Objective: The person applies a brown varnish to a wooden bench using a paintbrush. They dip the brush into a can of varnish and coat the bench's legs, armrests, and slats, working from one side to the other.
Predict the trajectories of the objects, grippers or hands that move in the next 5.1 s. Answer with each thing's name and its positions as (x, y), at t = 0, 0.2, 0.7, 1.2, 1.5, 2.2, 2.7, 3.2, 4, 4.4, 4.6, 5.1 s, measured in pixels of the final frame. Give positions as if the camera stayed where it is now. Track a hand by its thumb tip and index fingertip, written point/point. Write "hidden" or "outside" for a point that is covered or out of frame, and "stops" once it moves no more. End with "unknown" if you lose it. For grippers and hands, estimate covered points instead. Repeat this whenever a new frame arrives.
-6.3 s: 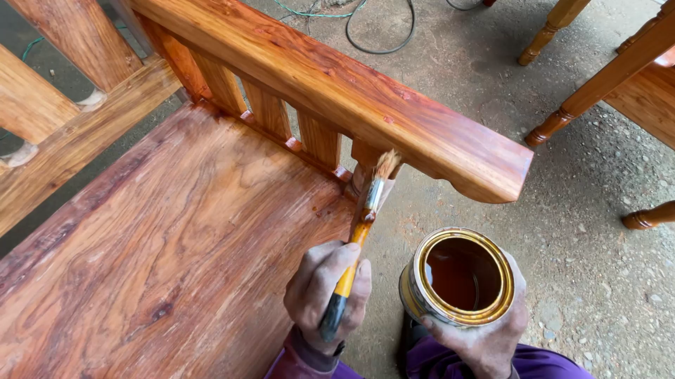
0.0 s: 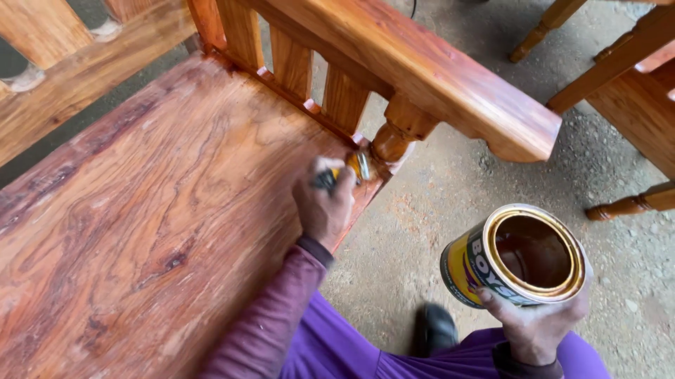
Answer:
yellow-handled paintbrush: (346, 172) (336, 176) (371, 192) (347, 191) (350, 197) (335, 159) (317, 128) (305, 158) (385, 191) (389, 233) (443, 229) (426, 199)
open green and yellow varnish can: (514, 259) (516, 247) (519, 206) (529, 208) (517, 209) (525, 215) (518, 218) (522, 218) (528, 215) (532, 219) (546, 220) (553, 219)
left hand: (347, 169)/(343, 172) (336, 181)/(332, 177) (371, 197)/(366, 194) (344, 197)/(340, 190) (348, 207)/(342, 198) (332, 162)/(325, 156) (302, 118)/(301, 122) (297, 152)/(298, 151) (375, 214)/(391, 195) (388, 262)/(408, 234) (439, 260)/(458, 237) (428, 223)/(439, 208)
right hand: (478, 285)/(549, 242) (483, 274)/(553, 233) (493, 226)/(552, 183) (504, 235)/(556, 179) (492, 237)/(547, 184) (499, 244)/(551, 185) (491, 247)/(546, 192) (495, 243)/(550, 192) (500, 245)/(554, 192) (503, 244)/(558, 191) (517, 246)/(571, 193) (521, 245)/(584, 193)

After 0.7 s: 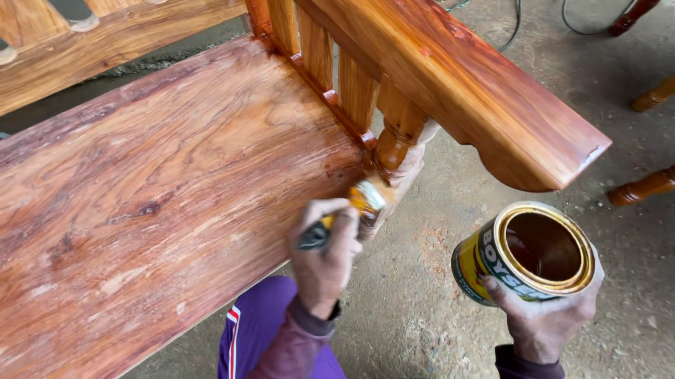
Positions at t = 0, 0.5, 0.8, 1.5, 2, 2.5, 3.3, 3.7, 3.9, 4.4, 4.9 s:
yellow-handled paintbrush: (351, 206) (329, 201) (326, 207) (324, 166) (312, 132) (285, 157) (359, 206) (339, 250) (404, 259) (404, 224) (419, 197)
open green and yellow varnish can: (524, 256) (537, 261) (524, 260) (531, 268) (525, 270) (529, 271) (536, 270) (541, 276) (557, 280) (565, 281) (561, 275)
left hand: (348, 211)/(347, 208) (322, 206)/(322, 199) (320, 216)/(318, 206) (319, 168)/(315, 161) (296, 119)/(297, 123) (276, 150)/(280, 149) (345, 229)/(365, 212) (333, 282)/(360, 256) (396, 295)/(418, 272) (403, 251)/(416, 236) (413, 232)/(440, 211)
right hand: (485, 273)/(574, 236) (496, 286)/(581, 232) (486, 286)/(570, 236) (490, 296)/(573, 238) (484, 298)/(567, 246) (489, 295)/(572, 247) (493, 298)/(577, 248) (497, 297)/(583, 248) (511, 303)/(599, 253) (516, 304)/(616, 256) (509, 297)/(613, 252)

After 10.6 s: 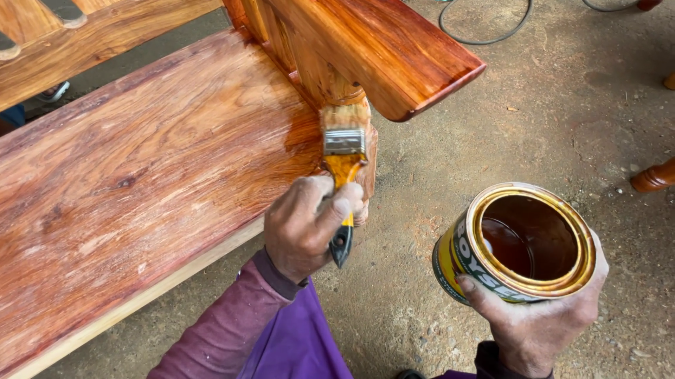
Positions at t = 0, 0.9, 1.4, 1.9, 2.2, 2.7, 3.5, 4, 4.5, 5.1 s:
yellow-handled paintbrush: (344, 177) (340, 197) (333, 191) (305, 196) (332, 206) (379, 205) (316, 211) (399, 198) (408, 192) (420, 223)
open green and yellow varnish can: (514, 247) hidden hidden (476, 248) (460, 236) (509, 238) (540, 254) (559, 115) (508, 130) (504, 161)
left hand: (357, 206)/(352, 191) (350, 219)/(346, 205) (342, 209)/(342, 193) (320, 210)/(313, 196) (343, 221)/(338, 205) (392, 220)/(390, 206) (325, 224)/(314, 207) (418, 218)/(411, 201) (426, 203)/(420, 188) (438, 238)/(428, 221)

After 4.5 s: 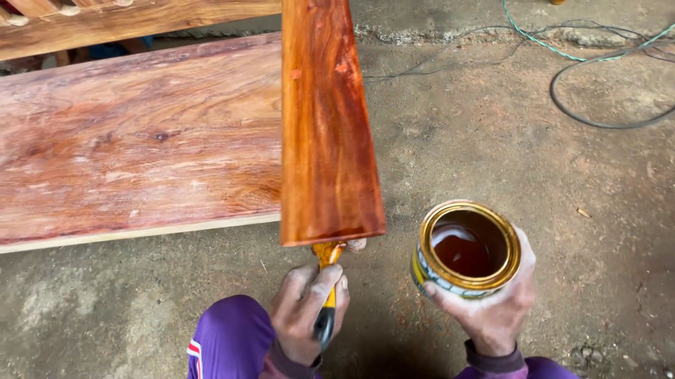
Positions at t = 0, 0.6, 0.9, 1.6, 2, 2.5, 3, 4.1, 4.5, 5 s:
yellow-handled paintbrush: (328, 265) (345, 291) (340, 287) outside outside outside outside outside outside (333, 350)
open green and yellow varnish can: (465, 251) (457, 275) (452, 289) (389, 358) outside outside outside outside outside (399, 329)
left hand: (342, 281)/(336, 269) (356, 311)/(350, 293) (352, 309)/(345, 290) outside outside outside outside outside outside outside/(305, 355)
right hand: (426, 281)/(509, 226) (431, 310)/(486, 242) (429, 329)/(482, 253) outside/(424, 315) outside/(404, 375) outside outside/(392, 376) outside/(410, 350) outside/(417, 340) outside/(432, 297)

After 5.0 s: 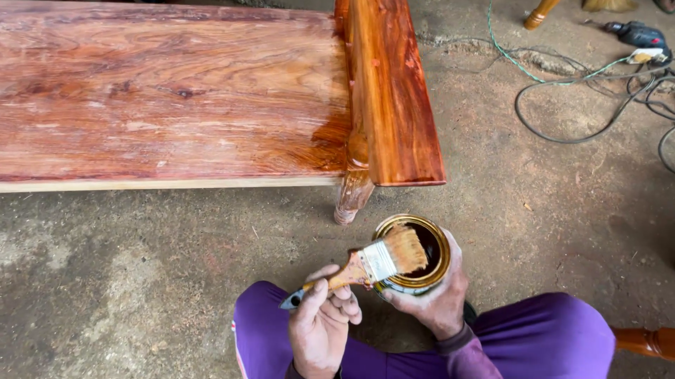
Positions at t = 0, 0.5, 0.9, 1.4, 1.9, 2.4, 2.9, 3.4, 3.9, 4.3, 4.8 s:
yellow-handled paintbrush: (355, 270) (310, 237) (298, 236) (287, 228) (274, 214) (280, 209) (290, 220) (295, 239) (284, 235) (293, 234) (357, 209)
open green and yellow varnish can: (410, 256) (409, 211) (414, 190) (422, 193) (420, 192) (416, 189) (416, 188) (424, 197) (445, 205) (453, 210) (450, 210)
left hand: (315, 290)/(330, 272) (295, 262)/(295, 246) (294, 248)/(290, 245) (280, 243)/(278, 235) (265, 234)/(265, 223) (275, 229)/(274, 219) (289, 231)/(285, 222) (288, 249)/(286, 244) (272, 252)/(271, 241) (287, 254)/(283, 244) (352, 235)/(358, 215)
right hand: (386, 293)/(438, 234) (393, 239)/(438, 179) (400, 222)/(427, 179) (409, 219)/(434, 183) (406, 214)/(435, 179) (404, 212)/(429, 180) (404, 213)/(432, 179) (407, 224)/(443, 180) (426, 232)/(455, 195) (431, 240)/(481, 186) (427, 237)/(475, 188)

